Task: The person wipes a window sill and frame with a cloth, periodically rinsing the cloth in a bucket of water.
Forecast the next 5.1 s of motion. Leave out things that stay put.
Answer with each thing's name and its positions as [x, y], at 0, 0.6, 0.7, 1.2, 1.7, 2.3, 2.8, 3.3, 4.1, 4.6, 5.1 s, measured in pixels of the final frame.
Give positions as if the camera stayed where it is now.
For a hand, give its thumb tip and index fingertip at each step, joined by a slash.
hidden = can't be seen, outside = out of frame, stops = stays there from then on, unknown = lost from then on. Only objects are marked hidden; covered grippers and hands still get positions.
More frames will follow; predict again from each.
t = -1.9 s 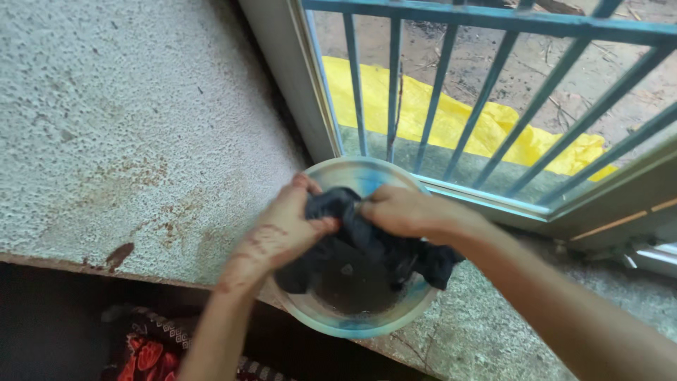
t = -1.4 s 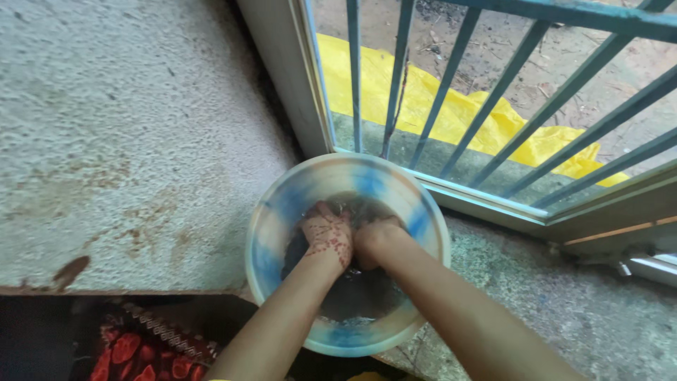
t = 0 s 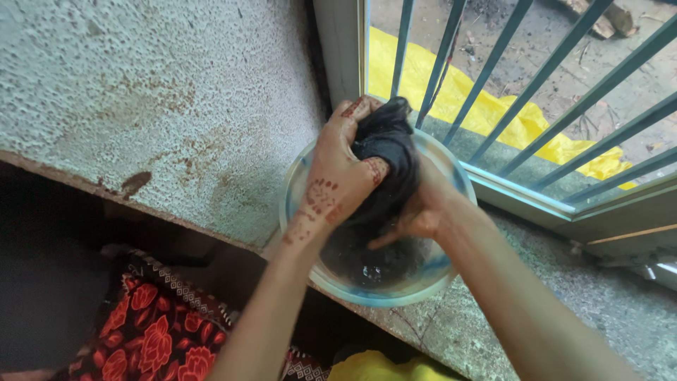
black cloth: [386, 164] [368, 175] [364, 184] [362, 204] [357, 218] [636, 309] [615, 332] [646, 298] [669, 310] [623, 373] [655, 307]
left hand: [385, 159]/[385, 114] [309, 130]/[332, 116] [301, 145]/[333, 140] [341, 179]/[370, 176] [366, 134]/[382, 153] [556, 258]/[565, 226] [558, 318]/[601, 301] [605, 304]/[627, 278] [601, 297]/[642, 284] [566, 373]/[598, 360] [592, 315]/[622, 285]
right hand: [399, 133]/[356, 172] [410, 138]/[375, 148] [408, 135]/[385, 144] [355, 213]/[370, 201] [356, 219]/[366, 205] outside [602, 372]/[631, 337] outside/[667, 286] [676, 336]/outside outside/[631, 367] [666, 342]/[658, 298]

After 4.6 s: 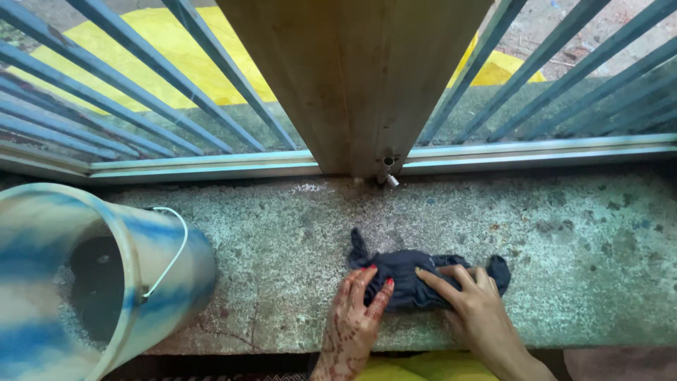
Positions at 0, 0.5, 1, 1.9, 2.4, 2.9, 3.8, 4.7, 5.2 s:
black cloth: [415, 278] [419, 205] [417, 313] [107, 334] [117, 260] [170, 259] [16, 289] [11, 275] [29, 287]
left hand: [372, 306]/[386, 282] [382, 238]/[387, 201] [398, 332]/[391, 297] outside [80, 286]/[66, 243] [149, 257]/[152, 245] outside outside outside
right hand: [452, 315]/[419, 269] [438, 231]/[417, 196] [439, 334]/[431, 299] [137, 240]/[143, 244] [113, 267]/[105, 233] [190, 258]/[195, 252] [66, 222]/[84, 239] [39, 222]/[27, 238] outside/[18, 231]

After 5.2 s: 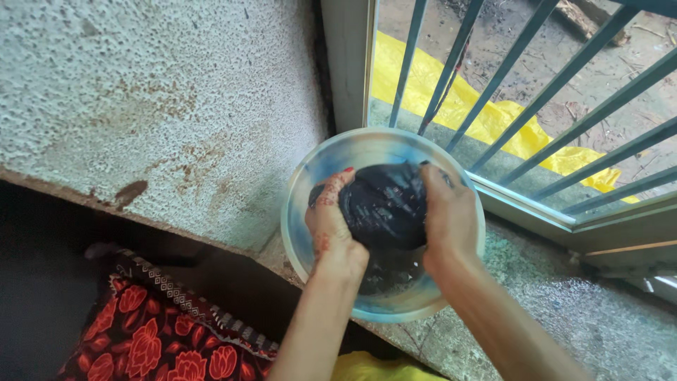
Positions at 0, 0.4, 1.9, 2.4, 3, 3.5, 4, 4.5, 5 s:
black cloth: [383, 206] [376, 219] outside outside [588, 293] [542, 258] [675, 335] outside outside
left hand: [349, 173]/[343, 172] [374, 175]/[387, 180] outside/[636, 251] [625, 335]/[599, 304] [531, 291]/[546, 266] [502, 279]/[530, 248] [619, 346]/[669, 322] outside outside
right hand: [427, 163]/[412, 164] [386, 200]/[390, 186] outside outside [576, 325]/[594, 284] [572, 292]/[546, 258] outside outside outside

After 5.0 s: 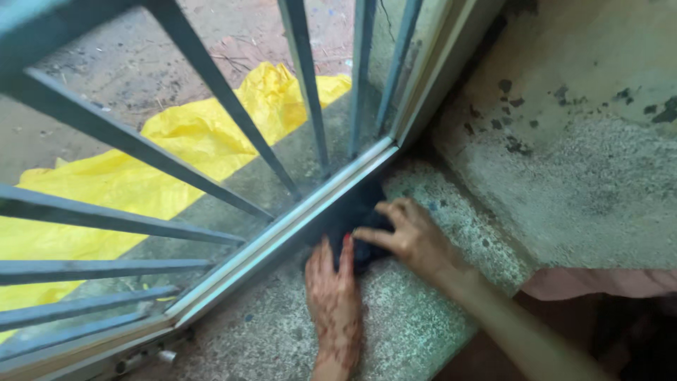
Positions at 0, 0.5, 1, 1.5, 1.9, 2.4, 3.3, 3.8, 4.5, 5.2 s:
black cloth: [358, 224] [466, 219] [480, 230] [444, 279] [400, 311] [378, 329] outside outside outside outside
left hand: [345, 273]/[348, 234] [441, 226]/[448, 206] [453, 244]/[459, 226] [406, 296]/[423, 278] [362, 333]/[383, 315] [342, 347]/[355, 329] unknown
right hand: [402, 232]/[362, 231] [490, 248]/[467, 211] [487, 281]/[481, 230] [438, 315]/[435, 280] [419, 363]/[398, 318] [390, 377]/[370, 332] outside outside outside outside

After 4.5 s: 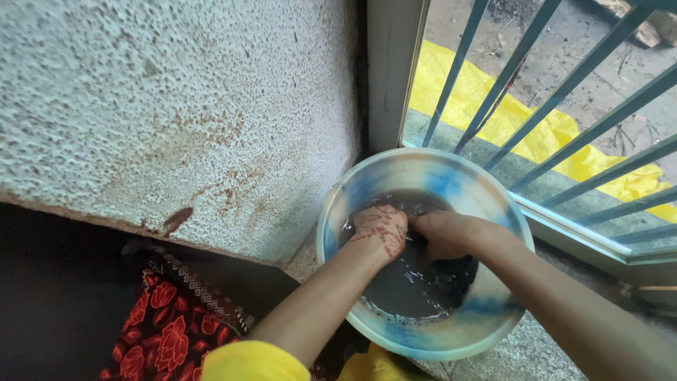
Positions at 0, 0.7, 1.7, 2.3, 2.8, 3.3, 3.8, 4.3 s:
black cloth: [428, 254] [433, 220] [440, 233] [420, 247] [399, 277] [632, 285] outside outside
left hand: [397, 238]/[398, 228] [408, 211]/[404, 183] [337, 192]/[404, 179] [399, 200]/[411, 202] [428, 215]/[439, 229] [647, 189]/[577, 192] outside unknown
right hand: [426, 256]/[409, 228] [471, 172]/[406, 183] [468, 190]/[444, 201] [431, 220]/[441, 210] [399, 287]/[402, 258] outside outside unknown

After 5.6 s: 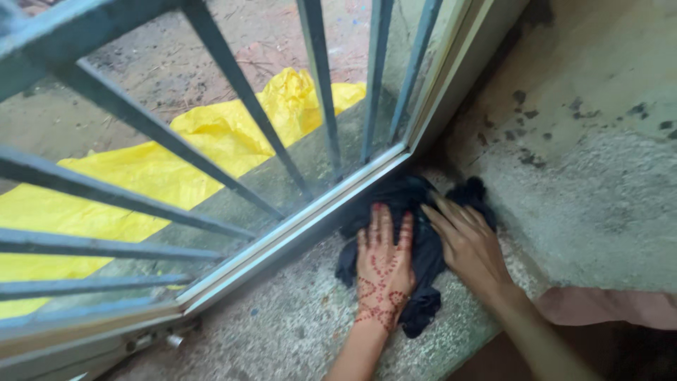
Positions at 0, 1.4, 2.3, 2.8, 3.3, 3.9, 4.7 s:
black cloth: [418, 243] [397, 314] [357, 317] [365, 267] [279, 349] [363, 307] outside
left hand: [405, 254]/[408, 212] [381, 324]/[403, 299] [336, 338]/[356, 310] [358, 266]/[360, 249] [251, 369]/[275, 324] [343, 313]/[356, 294] outside
right hand: [439, 230]/[428, 205] [411, 338]/[407, 311] [367, 352]/[362, 326] [375, 286]/[369, 260] [313, 368]/[284, 345] [384, 333]/[378, 311] outside

